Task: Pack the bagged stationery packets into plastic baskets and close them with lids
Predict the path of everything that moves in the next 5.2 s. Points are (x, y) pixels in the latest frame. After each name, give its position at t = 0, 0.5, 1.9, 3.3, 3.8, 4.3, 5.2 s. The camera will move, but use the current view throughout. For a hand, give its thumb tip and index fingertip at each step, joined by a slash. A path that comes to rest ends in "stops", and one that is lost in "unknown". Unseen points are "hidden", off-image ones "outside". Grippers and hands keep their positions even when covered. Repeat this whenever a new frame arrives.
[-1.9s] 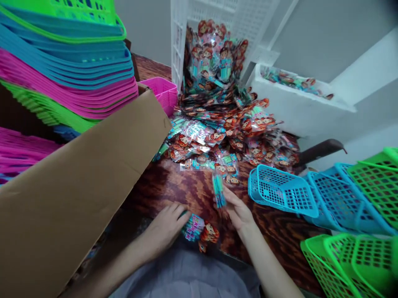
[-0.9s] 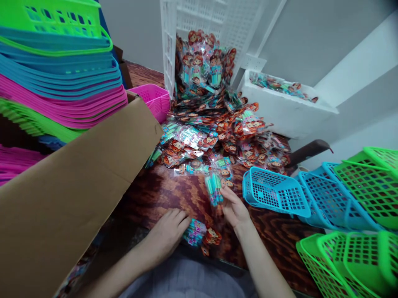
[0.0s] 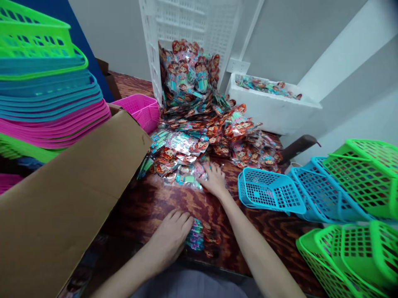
stack of bagged stationery packets: (197, 236) (194, 242) (194, 245) (195, 244) (194, 245) (189, 254) (186, 249)
bunch of multicolored stationery packets: hidden (211, 200) (199, 206) (218, 208) (213, 206) hidden hidden
pink stationery packet with girl figure: hidden (191, 196) (191, 196) (191, 196) (191, 196) (191, 196) (201, 194)
left hand: (181, 239)/(195, 221) (178, 244)/(192, 228) (180, 242)/(192, 227) (174, 245)/(191, 227) (174, 243)/(191, 227) (174, 247)/(188, 233) (174, 255)/(183, 236)
right hand: (197, 179)/(203, 165) (218, 195)/(214, 182) (208, 215)/(207, 217) (219, 199)/(211, 197) (215, 197)/(208, 194) (189, 227)/(183, 228) (204, 201)/(202, 193)

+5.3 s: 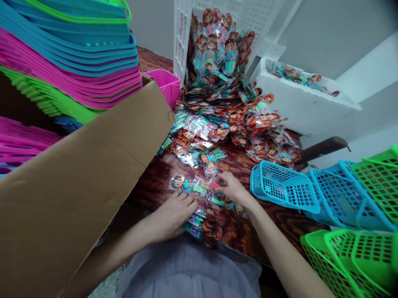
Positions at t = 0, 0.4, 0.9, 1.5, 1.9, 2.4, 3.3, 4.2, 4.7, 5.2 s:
stack of bagged stationery packets: (198, 223) (198, 224) (196, 226) (197, 225) (197, 225) (197, 225) (210, 230) (209, 230) (207, 232) (206, 232)
pink stationery packet with girl figure: (214, 185) (210, 188) (221, 172) (229, 191) (218, 207) (215, 204) (244, 203) (243, 198) (228, 179) (220, 179)
left hand: (186, 225)/(195, 211) (184, 227)/(196, 211) (182, 228)/(195, 211) (182, 227)/(196, 210) (180, 227)/(198, 207) (181, 227)/(198, 208) (195, 233)/(209, 215) (195, 232)/(206, 218) (193, 233)/(204, 219) (193, 235)/(205, 217)
right hand: (214, 189)/(214, 186) (211, 188)/(210, 183) (220, 174)/(220, 165) (233, 192)/(229, 187) (225, 208)/(217, 201) (229, 211)/(214, 200) (242, 201)/(241, 185) (241, 191)/(230, 186) (221, 171)/(225, 171) (219, 179)/(221, 176)

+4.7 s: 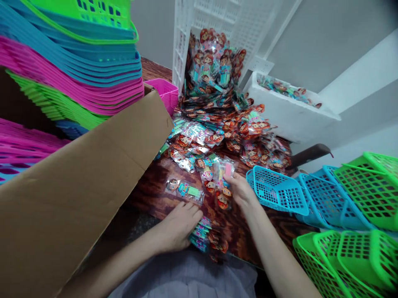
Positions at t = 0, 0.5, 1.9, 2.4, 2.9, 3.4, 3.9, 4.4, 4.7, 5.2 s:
stack of bagged stationery packets: (203, 235) (202, 234) (208, 234) (207, 234) (208, 235) (215, 236) (209, 232) (205, 221) (237, 220) (306, 197)
pink stationery packet with girl figure: (224, 182) (217, 182) (220, 213) (235, 201) (235, 203) (221, 193) hidden hidden hidden hidden
blue plastic basket: (278, 190) (278, 190) (278, 190) (278, 190) (278, 190) (278, 190) (278, 190) (278, 190) (278, 190) (264, 185)
left hand: (190, 236)/(201, 222) (189, 238)/(202, 220) (195, 237)/(207, 220) (194, 237)/(205, 220) (195, 236)/(205, 222) (204, 239)/(216, 221) (197, 231)/(219, 201) (209, 229)/(213, 195) (211, 183)/(208, 180) (249, 181)/(252, 170)
right hand: (217, 174)/(220, 174) (215, 183)/(217, 179) (225, 220)/(216, 201) (239, 199)/(236, 186) (239, 199)/(226, 191) (224, 198)/(220, 187) (207, 253)/(206, 208) (212, 236)/(206, 206) (236, 240)/(234, 200) (307, 202)/(311, 178)

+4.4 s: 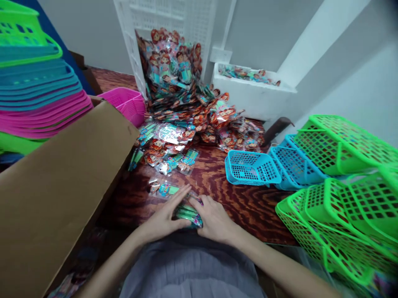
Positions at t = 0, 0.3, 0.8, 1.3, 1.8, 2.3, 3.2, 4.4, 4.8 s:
stack of bagged stationery packets: (189, 215) (223, 203) (281, 162) (229, 182) (223, 186) (224, 194) (221, 184) (224, 182) (239, 178)
blue plastic basket: (253, 168) (253, 168) (242, 167) (229, 192) (230, 194) (229, 201) (228, 191) (232, 189) (231, 192)
left hand: (191, 221)/(191, 189) (186, 179)/(187, 176) (225, 167)/(227, 156) (207, 170)/(214, 162) (207, 171)/(216, 165) (207, 171)/(215, 165) (204, 171)/(212, 166) (203, 169)/(210, 166) (224, 177)/(221, 182)
right hand: (199, 227)/(189, 201) (216, 224)/(212, 188) (267, 172)/(271, 150) (227, 189)/(219, 180) (226, 184)/(229, 176) (220, 187)/(217, 175) (221, 197)/(207, 185) (218, 201)/(204, 196) (249, 187)/(240, 183)

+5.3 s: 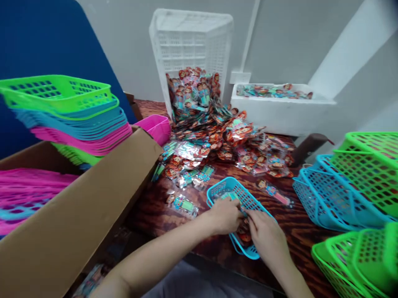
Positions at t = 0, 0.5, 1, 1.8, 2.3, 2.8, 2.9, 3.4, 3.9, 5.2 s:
green stationery packet with boy figure: (182, 204) (182, 204) (182, 204) (182, 204) (182, 204) (182, 204) (182, 204) (182, 204) (182, 204) (165, 219)
blue plastic basket: (241, 215) (261, 203) stops
green stationery packet with cartoon figure: (190, 178) (190, 178) (191, 185) (195, 193) (201, 201) (197, 203) (197, 204) (194, 212) (201, 219) (151, 214)
green stationery packet with cartoon figure: (203, 177) (203, 177) (204, 179) (217, 193) (207, 202) (203, 202) (203, 204) (196, 209) (203, 214) hidden
left hand: (241, 221)/(242, 223) (176, 194)/(181, 192) (186, 189)/(184, 187) (191, 189)/(189, 188) (201, 206)/(201, 195) (192, 201)/(187, 203) (194, 203)/(189, 205) (185, 219)/(183, 192) (187, 223)/(187, 197) (148, 219)/(149, 213)
right hand: (250, 218)/(242, 211) (257, 194)/(253, 188) (205, 190)/(199, 185) (214, 184)/(214, 187) (196, 198)/(202, 193) (202, 195)/(202, 192) (201, 197)/(202, 193) (201, 215)/(194, 195) (215, 228)/(205, 210) (177, 218)/(167, 216)

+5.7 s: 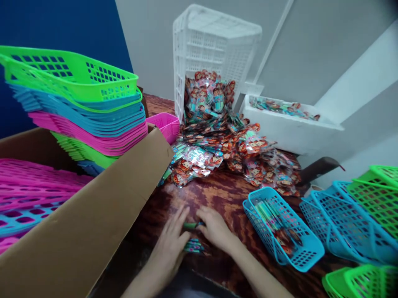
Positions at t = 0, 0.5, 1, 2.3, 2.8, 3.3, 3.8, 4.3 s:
green stationery packet with cartoon figure: (195, 246) (199, 234) (201, 232) (197, 244) (193, 251) (195, 248) (197, 256) (195, 253)
small bunch of green stationery packets: hidden hidden hidden (194, 214) (203, 228) (205, 227) stops
left hand: (182, 244)/(191, 240) (183, 236)/(197, 222) (186, 235)/(197, 226) (186, 244)/(196, 239) (181, 250)/(191, 246) (183, 249)/(195, 240) (180, 255)/(195, 246) (182, 252)/(194, 243)
right hand: (201, 224)/(198, 223) (200, 168)/(199, 156) (205, 166)/(199, 156) (200, 221)/(200, 214) (218, 230)/(201, 206) (214, 232)/(204, 224) (214, 246)/(207, 226) (222, 244)/(210, 232)

